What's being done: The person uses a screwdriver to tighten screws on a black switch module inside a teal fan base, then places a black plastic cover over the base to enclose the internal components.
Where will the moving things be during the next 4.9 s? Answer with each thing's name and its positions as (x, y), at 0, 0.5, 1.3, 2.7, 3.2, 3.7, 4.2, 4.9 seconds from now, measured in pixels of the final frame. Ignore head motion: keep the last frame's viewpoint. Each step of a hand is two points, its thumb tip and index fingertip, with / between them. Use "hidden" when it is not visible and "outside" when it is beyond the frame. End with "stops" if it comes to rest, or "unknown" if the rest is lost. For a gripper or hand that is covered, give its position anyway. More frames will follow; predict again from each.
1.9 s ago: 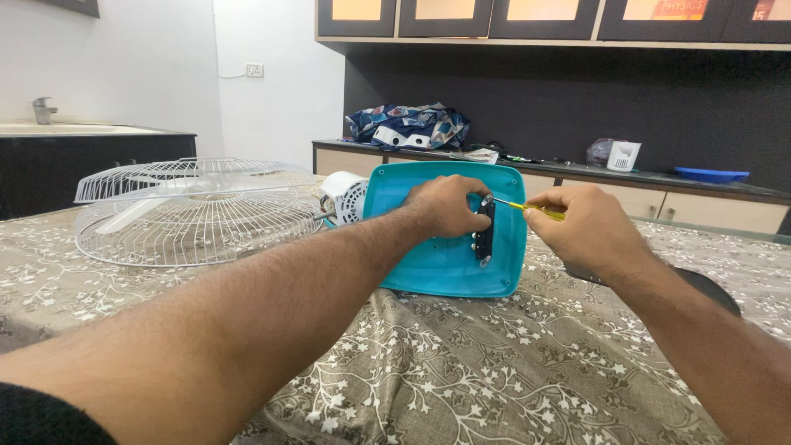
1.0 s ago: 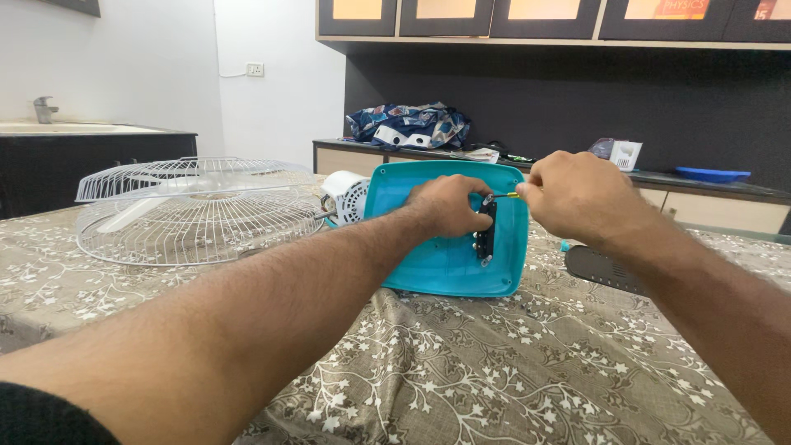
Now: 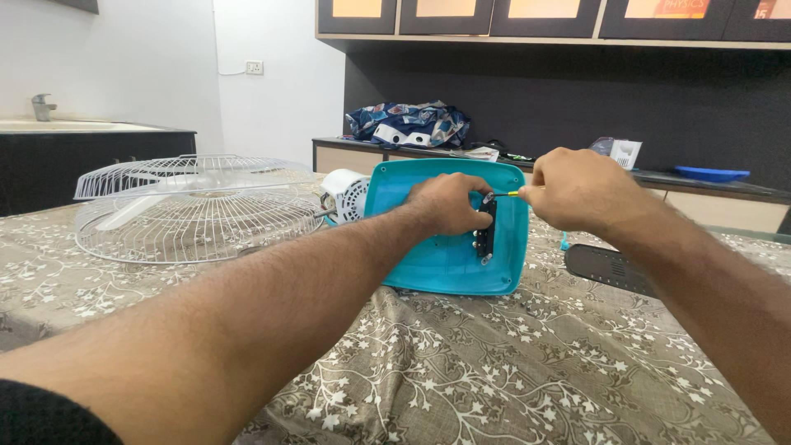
left hand: (484, 226)/(487, 196) (484, 227)/(486, 197) (484, 225)/(486, 197) (484, 226)/(487, 198) (490, 218)/(485, 195) (491, 207)/(494, 180) (501, 202)/(497, 176) (500, 221)/(469, 164)
right hand: (525, 196)/(545, 198) (525, 188)/(546, 200) (533, 199)/(542, 186) (529, 203)/(536, 191) (523, 192)/(541, 200) (520, 198)/(536, 184) stops

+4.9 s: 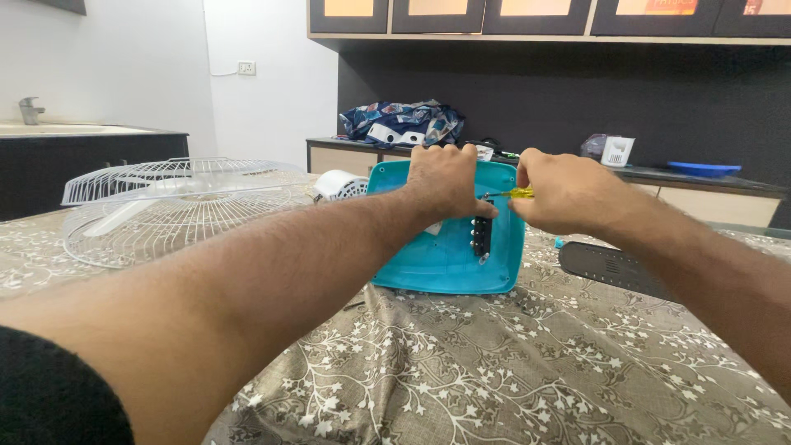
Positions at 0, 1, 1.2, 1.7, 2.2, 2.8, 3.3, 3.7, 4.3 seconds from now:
yellow-handled screwdriver: (523, 193) (527, 194) (506, 196) (504, 201) (562, 254) (546, 275) (547, 263) (556, 268) (550, 293)
left hand: (494, 221)/(463, 165) (495, 222)/(468, 165) (496, 221)/(464, 169) (493, 224)/(459, 169) (521, 287)/(525, 280) (513, 288)/(511, 284) (499, 295)/(500, 289) (502, 302)/(503, 283) (511, 310)/(498, 297)
right hand: (516, 206)/(531, 188) (515, 206)/(531, 198) (509, 205)/(529, 203) (509, 206)/(523, 220) (553, 267)/(569, 279) (524, 297)/(524, 295) (538, 287)/(536, 296) (540, 294)/(538, 295) (530, 312)/(533, 308)

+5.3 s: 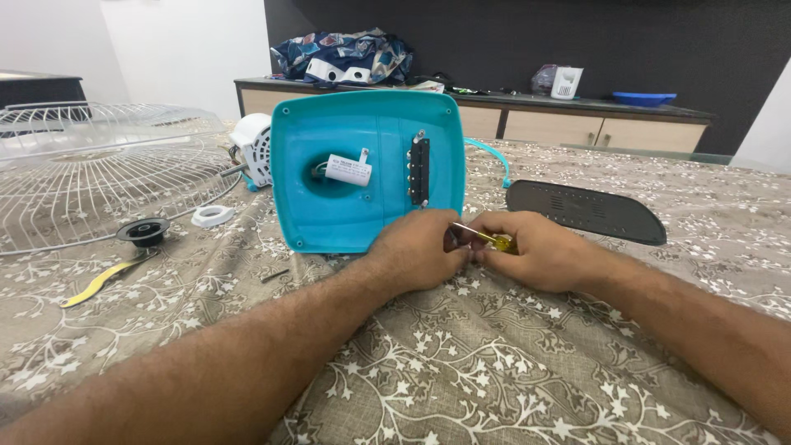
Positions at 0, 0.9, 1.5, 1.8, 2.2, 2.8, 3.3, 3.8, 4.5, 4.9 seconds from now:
yellow-handled screwdriver: (494, 240) (553, 235) (552, 229) (539, 209) (477, 186) (466, 187) (464, 187) (466, 185) (469, 192) (471, 192)
small metal screw: hidden hidden hidden hidden hidden (417, 124) (426, 118) (429, 104) (448, 102) (453, 103)
left hand: (464, 257)/(454, 241) (486, 253)/(495, 239) (501, 216)/(496, 216) (477, 213)/(479, 210) (428, 144)/(432, 162) (404, 123)/(411, 137) (411, 106)/(428, 119) (409, 93)/(436, 99) (435, 111)/(461, 109) (440, 108)/(469, 107)
right hand: (479, 257)/(467, 245) (521, 257)/(518, 238) (526, 241)/(518, 233) (514, 216)/(512, 231) (474, 183)/(463, 221) (469, 174)/(452, 204) (469, 163)/(444, 197) (477, 156)/(447, 192) (476, 158)/(462, 193) (477, 156)/(462, 192)

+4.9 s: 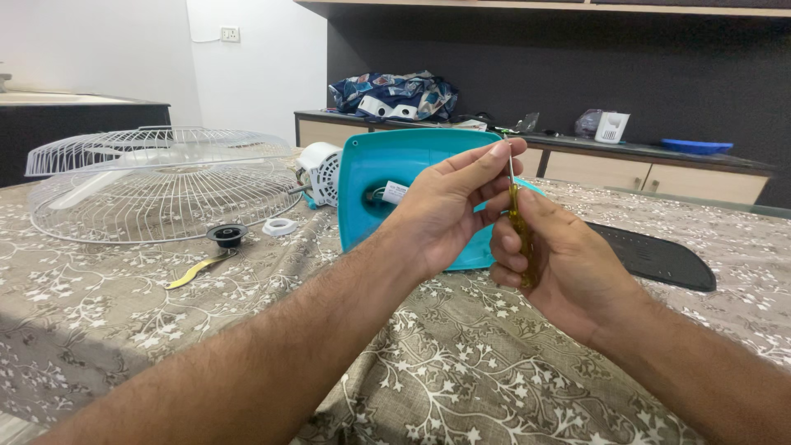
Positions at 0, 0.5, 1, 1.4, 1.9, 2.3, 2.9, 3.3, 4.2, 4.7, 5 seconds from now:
yellow-handled screwdriver: (519, 218) (522, 216) (522, 216) (526, 222) (532, 246) (528, 255) (527, 266) (526, 277) (530, 281) (518, 233) (505, 236)
small metal screw: (508, 142) (512, 137) (512, 134) (512, 150) (511, 183) (500, 196) (495, 209) hidden hidden (495, 242) (488, 243)
left hand: (497, 146)/(521, 146) (502, 140)/(523, 143) (487, 131)/(509, 145) (456, 128)/(453, 138) (464, 203)/(448, 223) (459, 200)/(457, 211) (473, 197)/(457, 210) (474, 194)/(453, 209) (457, 274)/(448, 258) (494, 240)/(495, 252) (482, 238)/(483, 246)
right hand: (526, 187)/(511, 217) (532, 185)/(514, 214) (532, 184)/(504, 211) (533, 198)/(506, 220) (534, 223)/(511, 241) (529, 235)/(506, 251) (524, 241)/(505, 264) (515, 253)/(502, 273) (515, 257)/(507, 281) (501, 242)/(499, 246) (491, 246)/(496, 242)

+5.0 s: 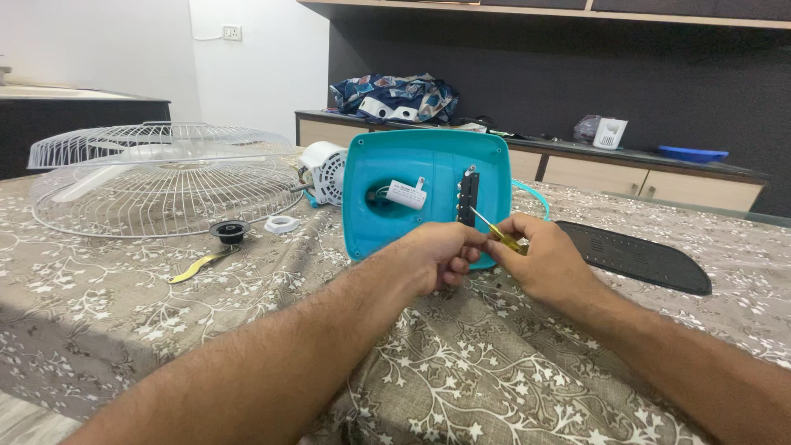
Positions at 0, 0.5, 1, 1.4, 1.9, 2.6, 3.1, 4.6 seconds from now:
yellow-handled screwdriver: (504, 237) (491, 234) (486, 234) (490, 226) (489, 232) (495, 233) (498, 232) (510, 241)
left hand: (481, 239)/(482, 247) (453, 254)/(445, 273) (447, 267)/(442, 281) (449, 266)/(439, 280) (455, 258)/(441, 276) (477, 235)/(470, 243) (475, 232)/(475, 238) (474, 228)/(477, 237)
right hand: (490, 247)/(495, 243) (474, 239)/(480, 234) (467, 238)/(476, 249) (472, 236)/(471, 248) (469, 236)/(465, 255) (474, 237)/(483, 249) (478, 235)/(492, 234) (507, 244)/(514, 256)

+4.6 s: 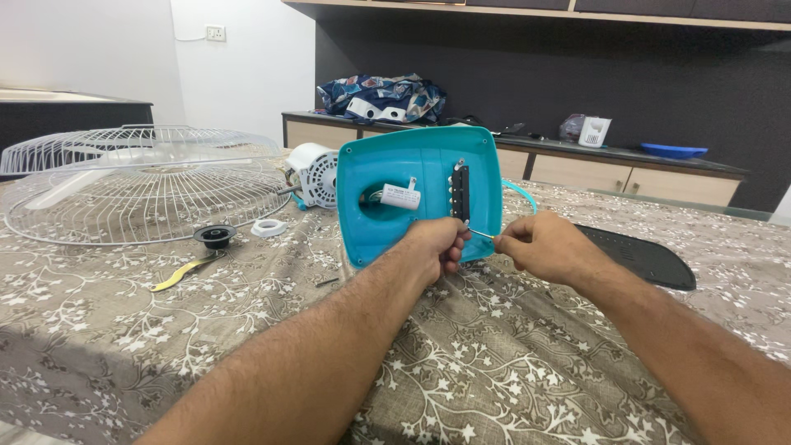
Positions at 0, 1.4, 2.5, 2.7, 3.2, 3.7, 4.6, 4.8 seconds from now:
yellow-handled screwdriver: (499, 240) (522, 225) (512, 241) (511, 241) (493, 248) (495, 226) stops
small metal screw: (468, 230) (483, 260) (476, 231) (476, 230) hidden hidden (465, 230) (463, 231)
left hand: (464, 228)/(467, 237) (486, 249)/(479, 249) (470, 217)/(479, 227) (471, 218)/(479, 228) (472, 227)/(473, 233) (479, 222)/(485, 254) (459, 239)/(457, 239) (460, 236)/(460, 240)
right hand: (496, 243)/(504, 255) (534, 230)/(529, 243) (522, 244)/(520, 256) (523, 243)/(520, 256) (499, 255)/(500, 265) (484, 240)/(484, 241) (478, 231)/(480, 236) (477, 232)/(479, 236)

